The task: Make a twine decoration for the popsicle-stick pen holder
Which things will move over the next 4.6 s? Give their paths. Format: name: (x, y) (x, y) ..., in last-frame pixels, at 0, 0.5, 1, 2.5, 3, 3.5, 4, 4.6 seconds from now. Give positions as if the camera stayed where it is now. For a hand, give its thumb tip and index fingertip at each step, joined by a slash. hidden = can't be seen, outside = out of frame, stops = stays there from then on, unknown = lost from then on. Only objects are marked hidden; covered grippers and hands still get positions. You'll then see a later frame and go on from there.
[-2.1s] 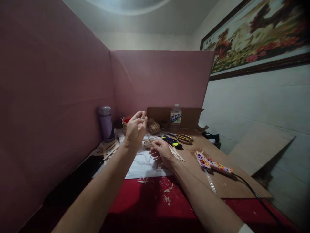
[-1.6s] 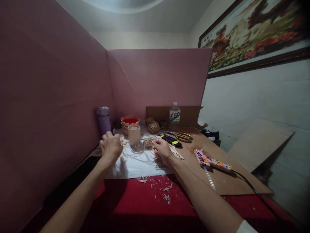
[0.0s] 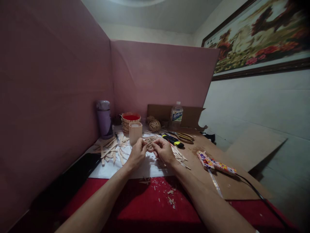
length of jute twine: (149, 146) (151, 146) (150, 146) (149, 143) (153, 140) (157, 142) (153, 139) (144, 148)
left hand: (148, 144)/(148, 146) (149, 148)/(149, 150) (151, 146)/(150, 151) (150, 145)/(149, 149) (145, 144)/(143, 148) (144, 149)/(143, 151) (139, 143)/(135, 145) (139, 141)/(142, 141)
right hand: (152, 143)/(153, 146) (154, 143)/(154, 144) (155, 141)/(154, 141) (155, 144)/(149, 138) (167, 136)/(163, 139) (175, 136)/(171, 137) (177, 136)/(173, 138) (154, 149)/(148, 147)

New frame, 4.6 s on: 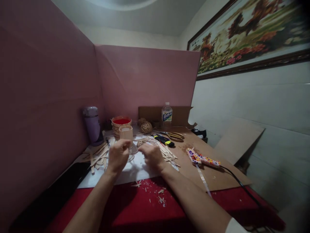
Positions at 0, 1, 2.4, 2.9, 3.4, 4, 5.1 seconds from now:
blue-handled cutting pliers: (160, 139) (160, 139) hidden (146, 149) (143, 159) (140, 154) hidden
left hand: (129, 145)/(132, 145) (140, 149)/(138, 154) (137, 148)/(136, 153) (136, 146)/(136, 152) (135, 145)/(135, 151) (138, 147)/(137, 152) unknown
right hand: (145, 151)/(139, 150) (146, 146)/(141, 145) (165, 137)/(164, 135) (148, 150)/(149, 161) (144, 154)/(142, 164) (142, 148)/(140, 158) (154, 149)/(159, 152)

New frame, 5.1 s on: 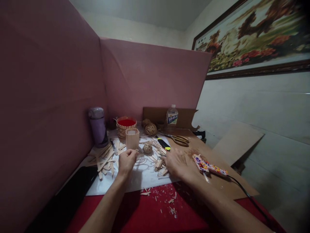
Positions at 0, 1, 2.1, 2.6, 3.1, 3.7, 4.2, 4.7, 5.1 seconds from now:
small twine ball: (147, 149) (149, 146) (151, 163) (147, 153) (143, 130) hidden hidden (143, 135) (143, 135)
length of jute twine: hidden (145, 162) (143, 167) (144, 169) (146, 167) (138, 152) (140, 157) (137, 152) (137, 149)
right hand: (162, 155)/(166, 158) (149, 147)/(152, 144) (155, 164)/(152, 157) (148, 154)/(148, 148) (142, 134)/(141, 128) (142, 147)/(137, 155) (140, 156)/(140, 162) (149, 151)/(150, 156) (152, 147)/(154, 151)

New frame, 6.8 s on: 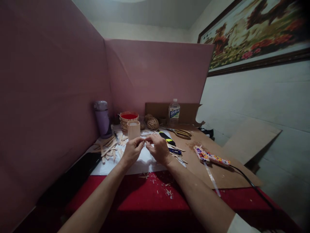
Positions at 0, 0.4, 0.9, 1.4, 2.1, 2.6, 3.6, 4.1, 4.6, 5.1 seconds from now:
left hand: (145, 142)/(148, 143) (144, 142)/(147, 143) (144, 143)/(148, 142) (143, 142)/(146, 142) (144, 141)/(146, 142) (144, 141)/(146, 142) (133, 138)/(136, 136) (148, 142)/(147, 145) stops
right hand: (147, 142)/(145, 141) (148, 140)/(147, 141) (147, 140)/(147, 143) (146, 140)/(145, 141) (155, 133)/(153, 135) (148, 137)/(147, 143) (154, 133)/(154, 139) (149, 140)/(148, 144) (149, 141)/(148, 145) (154, 131)/(151, 136)

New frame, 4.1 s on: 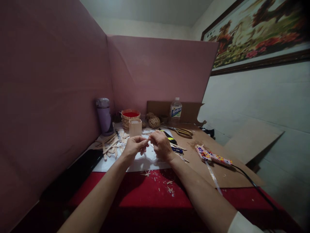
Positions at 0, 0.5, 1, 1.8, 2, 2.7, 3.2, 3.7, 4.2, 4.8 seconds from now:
right hand: (151, 138)/(150, 142) (151, 139)/(150, 143) (156, 129)/(153, 134) (149, 134)/(148, 137) (150, 134)/(148, 137) (151, 134)/(150, 140) (150, 134)/(150, 139) (152, 132)/(151, 137) (149, 140)/(146, 139) (149, 141)/(146, 141)

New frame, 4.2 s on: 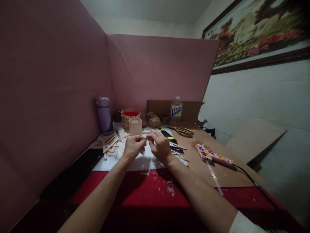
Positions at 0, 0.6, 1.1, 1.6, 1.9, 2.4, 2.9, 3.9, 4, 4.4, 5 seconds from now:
length of jute twine: (146, 138) (147, 139) (147, 138) (148, 139) (144, 129) (136, 124) (144, 128) (141, 132) stops
blue-handled cutting pliers: (178, 150) (178, 150) (178, 150) (178, 150) (178, 150) (178, 150) (178, 150) (166, 143) (165, 146) (161, 154) (162, 154)
left hand: (148, 140)/(148, 143) (146, 141)/(150, 142) (147, 141)/(149, 142) (149, 140)/(149, 142) (143, 132)/(141, 133) (125, 119)/(123, 118) (130, 124)/(129, 125) (128, 125)/(127, 126) (128, 125)/(126, 126) (128, 126)/(126, 127) (131, 126)/(130, 128)
right hand: (149, 139)/(146, 138) (149, 140)/(146, 141) (149, 139)/(147, 140) (150, 138)/(149, 141) (149, 134)/(148, 133) (153, 128)/(152, 137) (161, 126)/(166, 132) (163, 137)/(163, 144) (161, 142)/(161, 147) (157, 151)/(158, 153) (157, 149)/(156, 151)

